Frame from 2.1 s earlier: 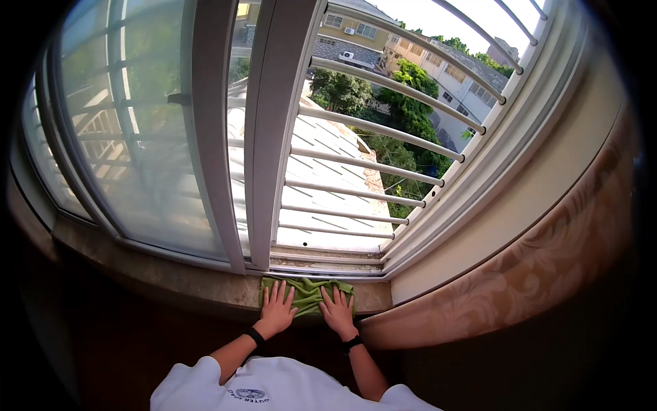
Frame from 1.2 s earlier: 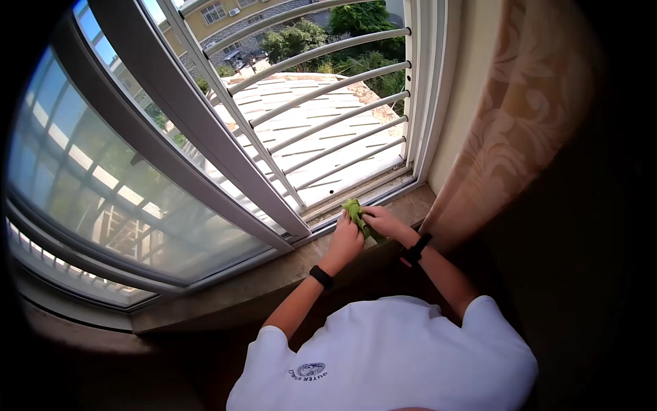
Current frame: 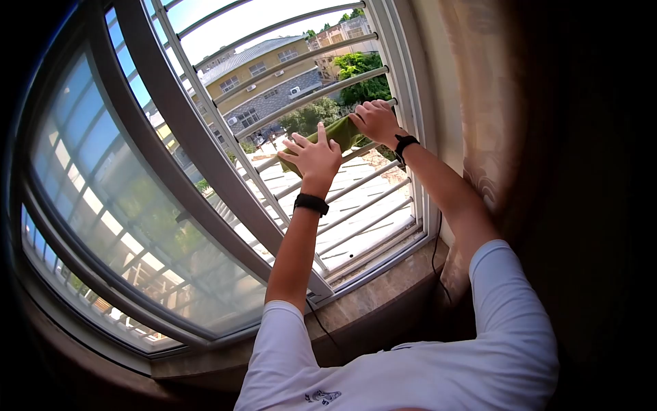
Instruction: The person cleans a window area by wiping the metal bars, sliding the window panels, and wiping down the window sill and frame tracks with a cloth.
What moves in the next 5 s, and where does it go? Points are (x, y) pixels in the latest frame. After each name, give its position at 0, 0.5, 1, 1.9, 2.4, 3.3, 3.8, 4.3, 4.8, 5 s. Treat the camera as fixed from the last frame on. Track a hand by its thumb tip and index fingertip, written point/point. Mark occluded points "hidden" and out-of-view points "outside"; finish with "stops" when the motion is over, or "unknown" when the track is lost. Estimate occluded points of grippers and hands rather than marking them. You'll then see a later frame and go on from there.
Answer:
green cleaning cloth: (337, 138) (313, 131) (364, 298) (367, 298) (367, 297) (368, 297) (370, 296) (395, 279) (389, 283) (388, 286)
left hand: (332, 142)/(318, 125) (335, 147)/(323, 133) (370, 324)/(358, 311) (478, 322)/(486, 312) (482, 331)/(490, 319) (460, 316)/(465, 307) (440, 304)/(447, 293) (388, 296)/(381, 287) (388, 303)/(377, 289) (384, 308)/(372, 295)
right hand: (349, 117)/(357, 115) (330, 133)/(333, 131) (385, 312)/(377, 299) (386, 290)/(382, 275) unknown

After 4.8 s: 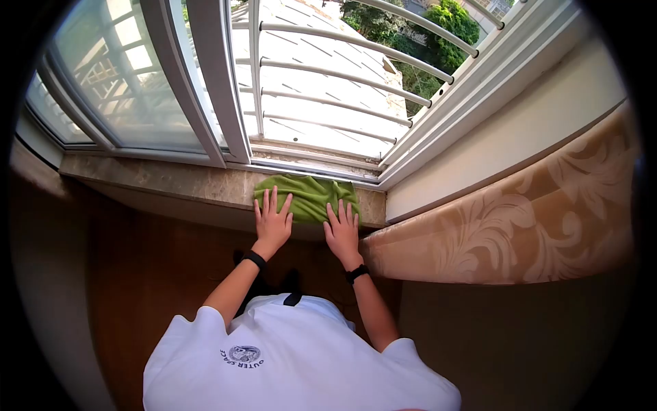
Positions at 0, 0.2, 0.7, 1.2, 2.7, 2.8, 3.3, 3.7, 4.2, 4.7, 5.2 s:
green cleaning cloth: (307, 197) (304, 199) (290, 203) (296, 207) (268, 192) (263, 190) (229, 195) (187, 190) (143, 182) (114, 176) (87, 166)
left hand: (291, 215)/(292, 194) (284, 216)/(283, 195) (269, 212)/(267, 203) (275, 216)/(275, 207) (259, 202)/(243, 186) (248, 193)/(232, 178) (215, 209)/(197, 201) (191, 204)/(196, 199) (161, 201)/(167, 201) (136, 195)/(136, 195) (89, 165)/(90, 167)
right hand: (328, 223)/(331, 205) (331, 227)/(331, 208) (316, 227)/(316, 210) (310, 233)/(310, 221) (286, 219)/(286, 200) (281, 213)/(281, 194) (261, 225)/(257, 206) (199, 208)/(193, 190) (152, 198)/(144, 183) (120, 193)/(113, 181) (103, 182)/(99, 171)

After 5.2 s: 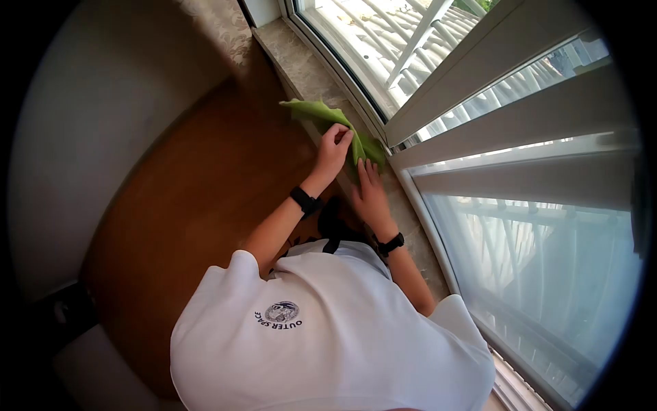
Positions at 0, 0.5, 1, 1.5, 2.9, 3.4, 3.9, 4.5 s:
green cleaning cloth: (341, 125) (356, 127) (333, 110) (315, 102) (301, 63) (304, 64) (296, 60) (295, 50)
left hand: (349, 134)/(347, 135) (336, 102)/(333, 96) (316, 81)/(320, 73) (304, 57)/(304, 53) (286, 66)/(293, 57) (285, 61)/(295, 55) (288, 52)/(289, 43) (292, 56)/(296, 36)
right hand: (354, 186)/(359, 162) (354, 174)/(365, 154) (327, 135)/(343, 128) (323, 133)/(338, 129) (292, 87)/(311, 77) (303, 86)/(322, 82) (293, 84)/(307, 70) (283, 77)/(290, 61)

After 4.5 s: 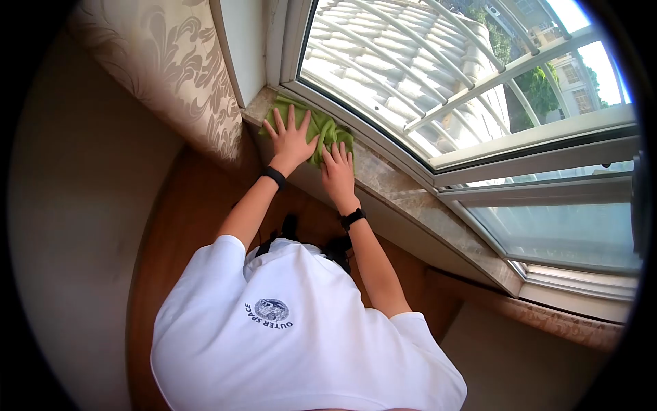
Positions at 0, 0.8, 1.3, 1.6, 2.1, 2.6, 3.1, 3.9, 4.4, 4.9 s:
green cleaning cloth: (318, 129) (374, 166) (552, 78) (510, 35) (549, 9) (494, 37) outside outside outside (398, 78)
left hand: (316, 136)/(308, 111) (366, 182)/(370, 168) (522, 95)/(550, 61) (471, 31)/outside unknown
right hand: (323, 164)/(323, 145) (374, 187)/(376, 185) (537, 131)/(549, 124) (530, 86)/(543, 62) (564, 43)/(574, 23) (521, 75)/(526, 48) (428, 46)/(418, 19) (399, 32)/(381, 4) outside (425, 109)/(430, 78)

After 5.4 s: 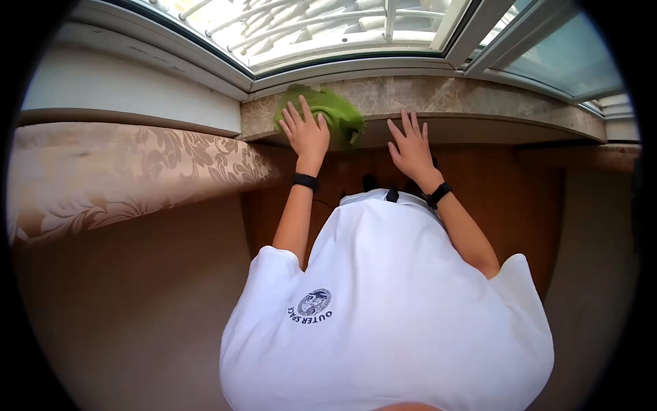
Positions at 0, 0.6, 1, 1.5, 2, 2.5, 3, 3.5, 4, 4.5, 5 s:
green cleaning cloth: (326, 113) (325, 112) (343, 107) (368, 101) (393, 93) (478, 99) (534, 110) (562, 115) (579, 119) (587, 121) (592, 123)
right hand: (392, 142)/(390, 121) (354, 133)/(359, 133) (351, 133)/(353, 129) (412, 85)/(414, 79) (425, 110)/(426, 96) (504, 114)/(502, 106) (549, 122)/(549, 113) (568, 129)/(567, 124) (583, 131)/(584, 122) (592, 132)/(592, 124) (597, 139)/(596, 127)

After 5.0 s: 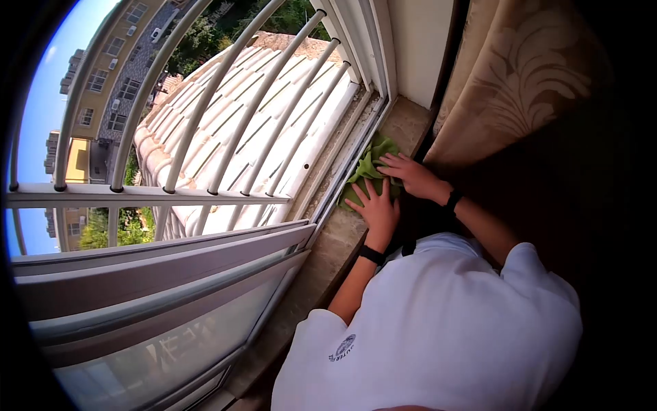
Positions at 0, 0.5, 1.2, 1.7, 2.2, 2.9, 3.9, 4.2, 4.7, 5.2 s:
green cleaning cloth: (372, 171) (394, 133) (278, 71) (218, 103) (238, 77) (226, 88) (372, 200) (375, 197) (366, 193) (374, 182)
left hand: (396, 199)/(383, 175) (413, 163)/(385, 145) (312, 114)/(262, 93) (200, 110)/(192, 121) (201, 82)/(211, 96) (248, 127)/(244, 123) (356, 233)/(349, 228) (343, 257)/(337, 254) (365, 237)/(356, 223) (382, 228)/(376, 208)
right hand: (400, 175)/(381, 168) (416, 138)/(405, 138) (322, 65)/(315, 60) (201, 87)/(218, 81) (206, 61)/(233, 60) (270, 79)/(270, 75) (388, 174)/(387, 171) (407, 161)/(408, 157) (395, 186)/(378, 174) (395, 175)/(381, 159)

